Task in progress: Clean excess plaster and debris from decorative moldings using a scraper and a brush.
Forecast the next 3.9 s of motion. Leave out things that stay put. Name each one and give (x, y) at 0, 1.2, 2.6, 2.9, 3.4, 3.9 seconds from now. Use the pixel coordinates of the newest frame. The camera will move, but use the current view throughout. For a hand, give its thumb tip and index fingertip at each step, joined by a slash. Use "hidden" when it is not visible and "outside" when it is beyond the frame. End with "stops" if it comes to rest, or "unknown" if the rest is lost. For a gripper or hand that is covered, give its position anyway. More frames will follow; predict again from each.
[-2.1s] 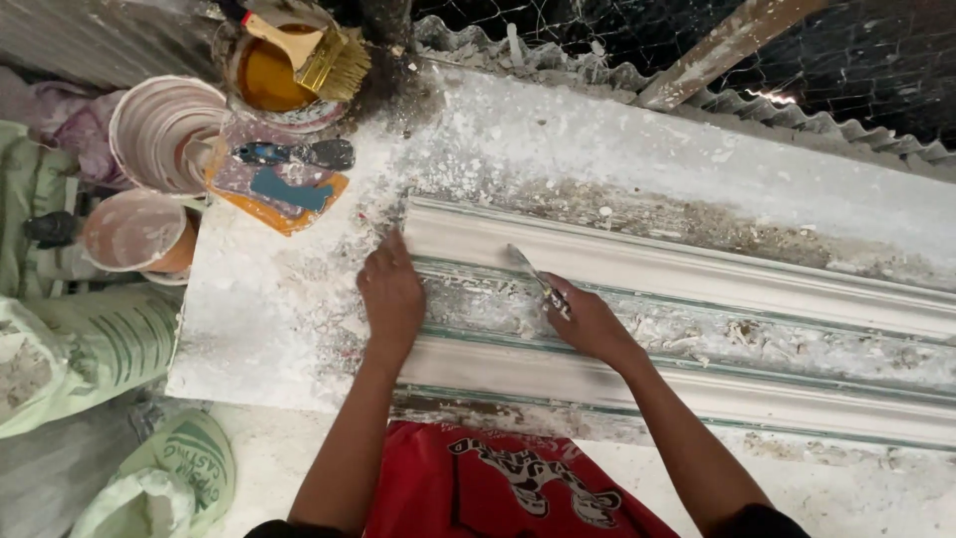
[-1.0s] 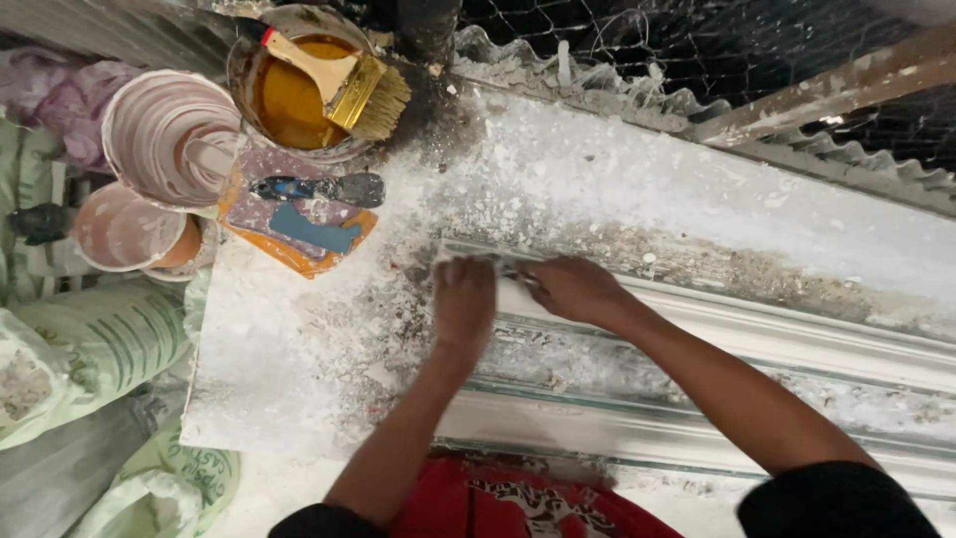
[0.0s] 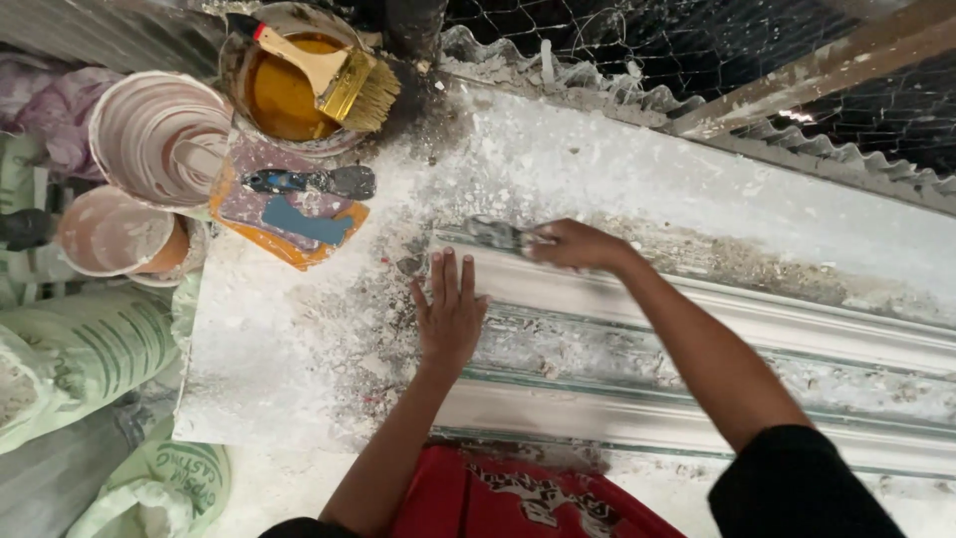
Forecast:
plaster-coated metal scraper: (505, 236) (521, 249) (514, 283) (607, 293) (639, 292) (539, 257)
left hand: (486, 296)/(466, 256) (502, 299)/(508, 275) (466, 290)/(497, 287) (572, 302)/(589, 300) (610, 303)/(613, 300) (508, 267)/(520, 244)
right hand: (529, 251)/(530, 240) (530, 295)/(517, 276) (670, 382)/(692, 353) (666, 385)/(685, 355) (661, 388)/(684, 357) (658, 384)/(681, 355)

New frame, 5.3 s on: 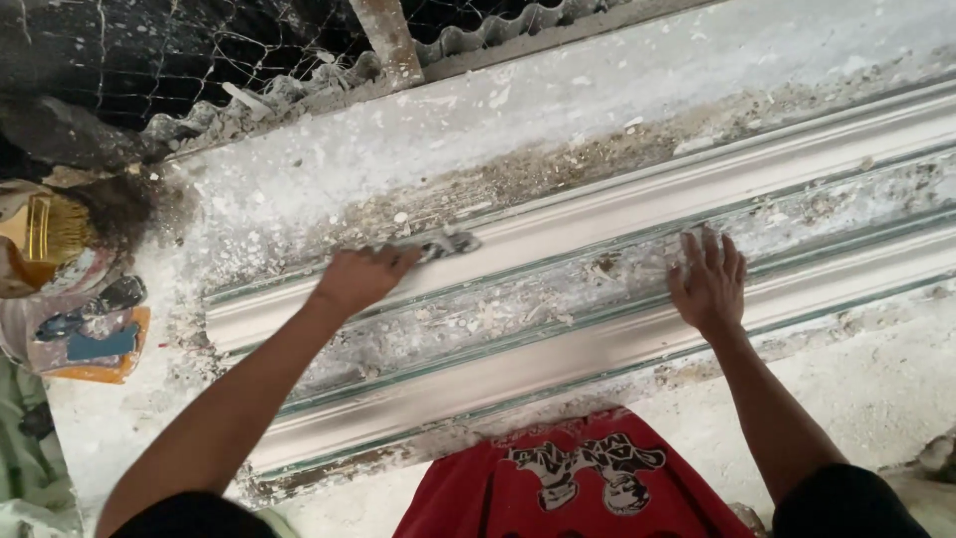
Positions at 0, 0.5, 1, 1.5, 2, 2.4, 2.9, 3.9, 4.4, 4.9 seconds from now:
plaster-coated metal scraper: (438, 248) (427, 246) (412, 244) (452, 235) (533, 209) (534, 209) (456, 220) (391, 244) (705, 144) (527, 223)
left hand: (398, 264)/(411, 251) (379, 264)/(398, 250) (359, 261)/(377, 250) (404, 247)/(425, 236) (493, 220)/(514, 208) (498, 222)/(513, 216) (441, 234)/(439, 227) (374, 260)/(362, 250) (695, 152)/(677, 150) (496, 246)/(510, 220)
right hand: (675, 267)/(686, 234) (669, 263)/(679, 228) (668, 265)/(682, 229) (661, 268)/(675, 231) (666, 265)/(679, 231) (660, 266)/(680, 227) (658, 266)/(677, 228) (658, 262)/(677, 225) (689, 275)/(706, 236) (852, 204)/(849, 202)

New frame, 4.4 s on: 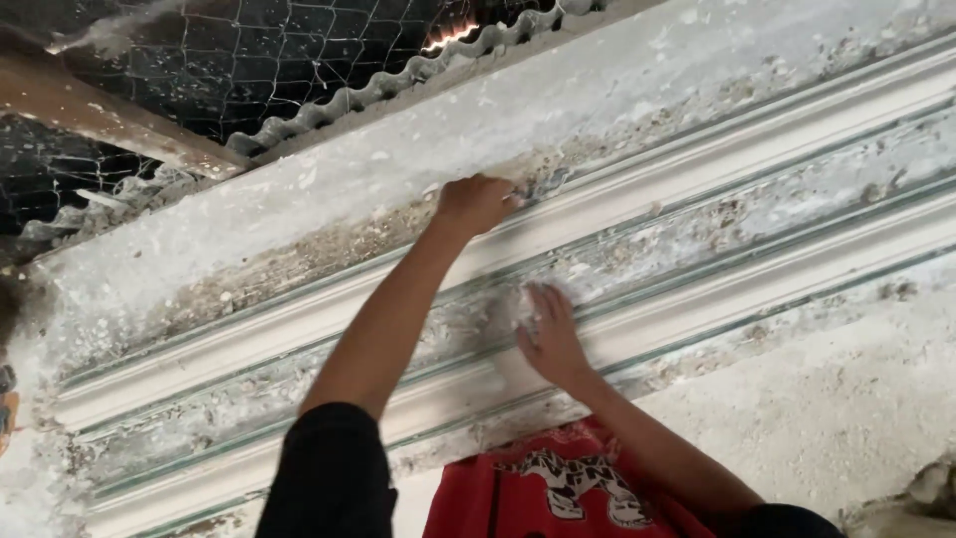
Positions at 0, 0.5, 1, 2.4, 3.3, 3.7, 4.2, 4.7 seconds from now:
plaster-coated metal scraper: (530, 191) (358, 281) (482, 232) (467, 225) (579, 195) (529, 201) (588, 173) (455, 222)
left hand: (516, 201)/(509, 198) (321, 307)/(337, 280) (453, 252)/(465, 232) (439, 235)/(450, 225) (553, 207)/(564, 197) (510, 212)/(514, 201) (576, 186)/(574, 168) (439, 238)/(440, 218)
right hand: (518, 325)/(526, 285) (699, 238)/(699, 236) (696, 255)/(707, 228) (688, 254)/(704, 223) (688, 255)/(707, 221) (693, 257)/(712, 223) (690, 257)/(711, 223) (676, 258)/(695, 226)

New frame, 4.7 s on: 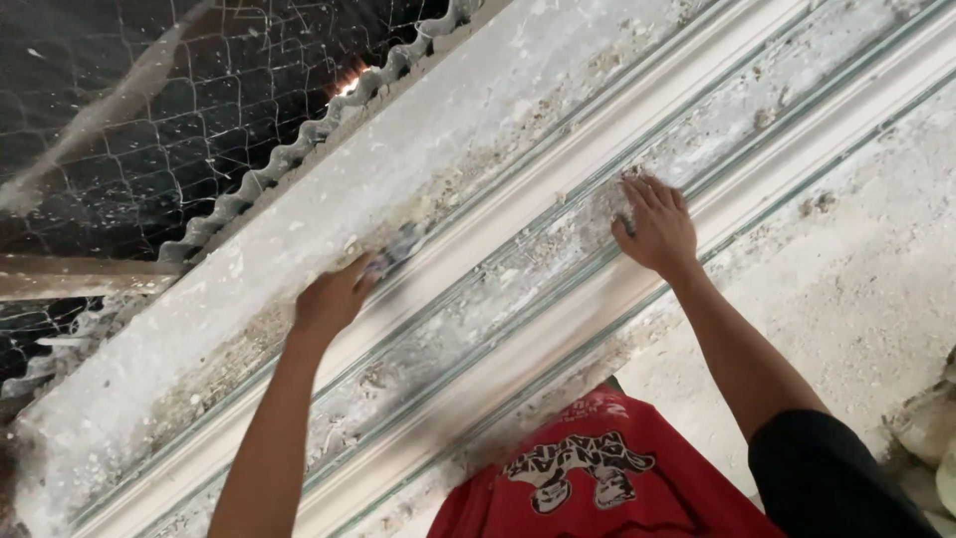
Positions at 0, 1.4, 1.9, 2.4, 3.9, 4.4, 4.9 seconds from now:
plaster-coated metal scraper: (385, 259) (501, 209) (603, 125) (639, 101) (585, 123) (747, 20) (605, 110)
left hand: (372, 280)/(372, 259) (463, 240)/(487, 216) (564, 150)/(588, 136) (605, 125)/(629, 114) (581, 145)/(566, 128) (742, 42)/(736, 24) (596, 130)/(577, 119)
right hand: (617, 221)/(625, 183) (828, 87)/(836, 49) (814, 103)/(815, 66) (824, 99)/(834, 54) (820, 109)/(836, 60) stops

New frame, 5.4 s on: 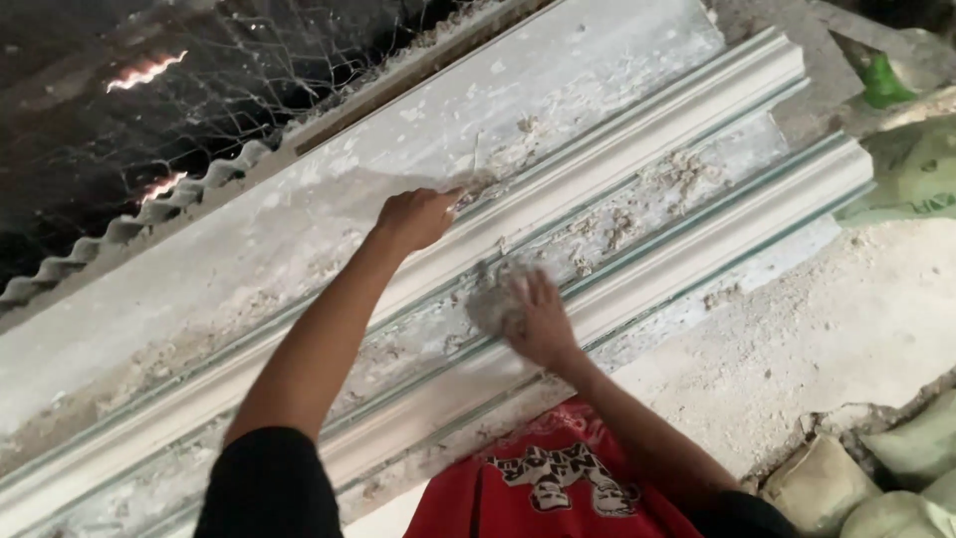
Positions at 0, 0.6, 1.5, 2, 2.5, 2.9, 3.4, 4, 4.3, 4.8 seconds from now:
plaster-coated metal scraper: (468, 193) (433, 260) (477, 221) (541, 189) (581, 163) (621, 144) (500, 219) (618, 148) (626, 139) (639, 132)
left hand: (448, 215)/(461, 197) (400, 285)/(416, 263) (442, 243)/(462, 227) (505, 207)/(523, 191) (548, 179)/(560, 167) (607, 166)/(611, 171) (465, 249)/(483, 226) (586, 169)/(605, 153) (588, 162)/(606, 146) (615, 154)/(622, 141)
right hand: (501, 326)/(506, 277) (667, 218)/(670, 184) (664, 222)/(670, 186) (666, 219)/(671, 185) (665, 221)/(669, 186) (662, 218)/(669, 179) (656, 224)/(661, 186) (660, 215)/(663, 180) (702, 203)/(708, 166) (769, 152)/(768, 117)

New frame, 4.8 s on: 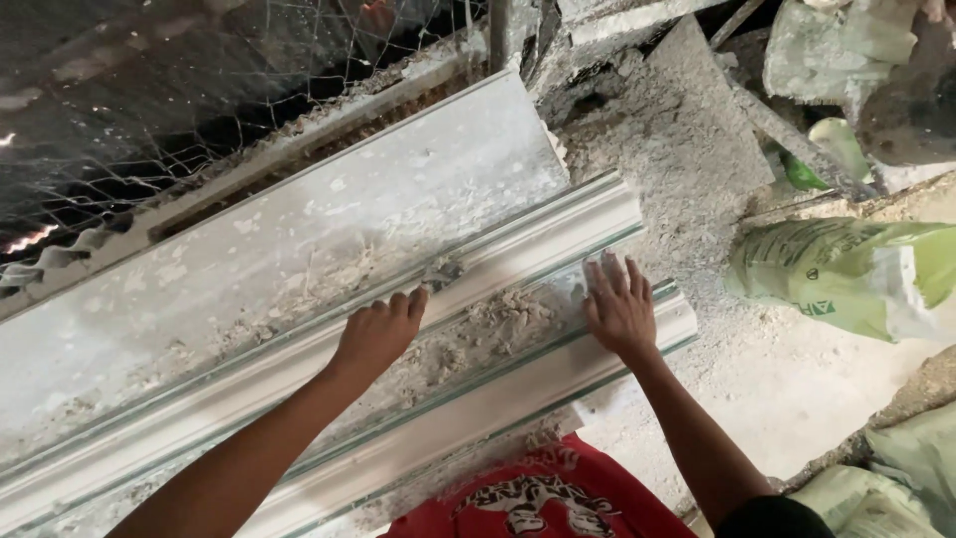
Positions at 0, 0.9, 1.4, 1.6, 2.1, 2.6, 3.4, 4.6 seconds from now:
plaster-coated metal scraper: (435, 281) (465, 260) (554, 210) (571, 200) (595, 191) (452, 241) (613, 153) (526, 140)
left hand: (402, 307)/(413, 292) (430, 273)/(453, 260) (524, 222)/(540, 214) (543, 213)/(551, 210) (568, 202)/(577, 198) (430, 265)/(435, 244) (616, 167)/(609, 169) (511, 148)/(491, 147)
right hand: (588, 299)/(591, 262) (585, 297)/(590, 260) (588, 293)/(589, 256) (587, 292)/(588, 257) (598, 285)/(599, 250) (593, 287)/(592, 250) (602, 283)/(602, 250) (597, 278)/(601, 246)

